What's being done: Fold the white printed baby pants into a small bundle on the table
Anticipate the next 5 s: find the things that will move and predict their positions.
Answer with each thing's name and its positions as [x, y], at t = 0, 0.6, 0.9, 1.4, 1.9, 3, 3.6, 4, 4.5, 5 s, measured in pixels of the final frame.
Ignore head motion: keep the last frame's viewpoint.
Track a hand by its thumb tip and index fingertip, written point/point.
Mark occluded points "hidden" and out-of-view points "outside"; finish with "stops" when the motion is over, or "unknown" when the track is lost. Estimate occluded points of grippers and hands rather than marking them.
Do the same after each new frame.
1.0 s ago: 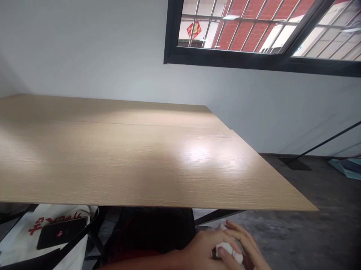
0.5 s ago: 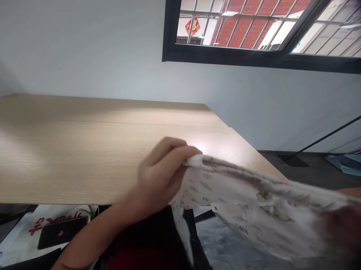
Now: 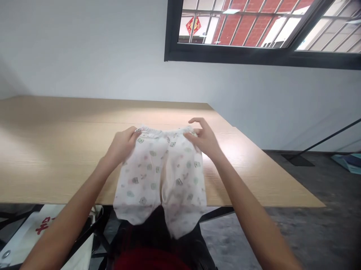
white printed baby pants: [162, 173] [163, 165] [161, 165] [161, 165] [163, 166] [168, 179] [168, 178] [168, 178] [165, 178] [164, 173]
left hand: [140, 132]/[134, 141] [153, 156]/[153, 145] [164, 215]/[154, 189] [206, 177]/[197, 166] [206, 205]/[215, 198] [168, 171]/[170, 172] [142, 216]/[170, 199] [159, 199]/[170, 198] [159, 157]/[160, 156] [169, 149]/[172, 142]
right hand: [186, 135]/[188, 125] [152, 150]/[147, 153] [148, 146]/[142, 144] [182, 143]/[175, 142] [183, 143]/[177, 142] [167, 155]/[160, 153] [168, 156]/[161, 151] [194, 204]/[174, 196] [177, 162]/[174, 165] [165, 211]/[157, 185]

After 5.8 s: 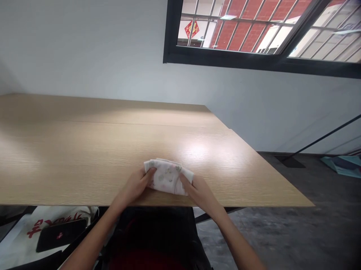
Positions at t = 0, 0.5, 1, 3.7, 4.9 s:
white printed baby pants: [168, 177] [164, 170] [169, 173] [206, 195] [165, 163]
left hand: [155, 168]/[156, 175] [161, 170]/[163, 158] [160, 167]/[159, 163] [157, 144]/[152, 133] [165, 178]/[166, 168]
right hand: [181, 174]/[175, 178] [169, 175]/[169, 160] [177, 193]/[172, 181] [225, 154]/[226, 153] [158, 139]/[155, 136]

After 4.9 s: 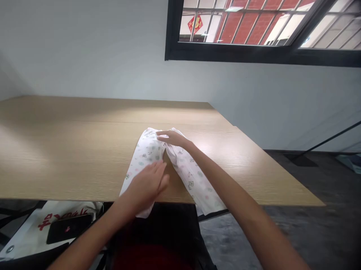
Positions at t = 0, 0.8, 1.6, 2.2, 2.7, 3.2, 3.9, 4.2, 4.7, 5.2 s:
white printed baby pants: [166, 161] [167, 163] [169, 178] [168, 176] [170, 179] [169, 173] [167, 175] [170, 187] [173, 176] [173, 178]
left hand: [166, 176]/[167, 166] [214, 201]/[216, 203] [167, 185]/[173, 179] [159, 228]/[176, 205] [159, 202]/[169, 205] [163, 153]/[163, 153] [169, 153]/[178, 145] [151, 226]/[164, 186] [158, 167]/[157, 170] [158, 176]/[158, 164]

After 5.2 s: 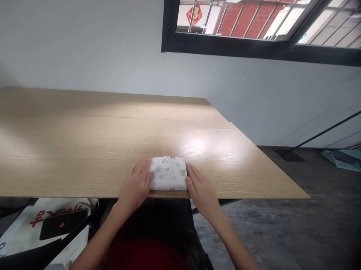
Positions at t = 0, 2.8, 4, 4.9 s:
white printed baby pants: [168, 174] [177, 172] [161, 163] [165, 162]
left hand: [153, 172]/[153, 160] [131, 130]/[135, 134] [175, 181]/[168, 163] [209, 202]/[212, 189]

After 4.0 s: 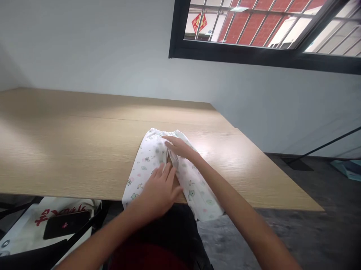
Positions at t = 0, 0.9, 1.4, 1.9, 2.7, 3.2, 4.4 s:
white printed baby pants: [168, 167] [171, 166] [147, 176] [147, 178] [149, 177] [153, 166] [163, 184]
left hand: [182, 186]/[175, 167] [218, 209]/[221, 196] [119, 216]/[135, 196] [156, 163]/[156, 155] [133, 208]/[140, 207] [151, 143]/[146, 136] unknown
right hand: [167, 142]/[162, 138] [190, 136]/[185, 138] [144, 139]/[142, 138] [155, 152]/[150, 143] [156, 205]/[154, 207] [164, 145]/[165, 142] [178, 188]/[174, 186]

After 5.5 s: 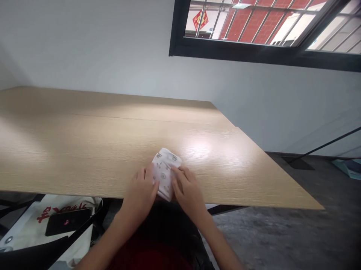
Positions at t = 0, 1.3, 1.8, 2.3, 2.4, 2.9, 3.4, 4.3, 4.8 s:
white printed baby pants: [165, 173] [241, 232] [281, 238] [166, 172] [163, 165] [160, 163] [158, 161] [160, 162] [141, 171]
left hand: [156, 178]/[154, 163] outside/[260, 260] [230, 187]/[234, 190] [149, 131]/[145, 138] [145, 124]/[142, 131] [146, 130]/[149, 128] [143, 194]/[146, 195] [203, 201]/[205, 201] [131, 190]/[137, 181]

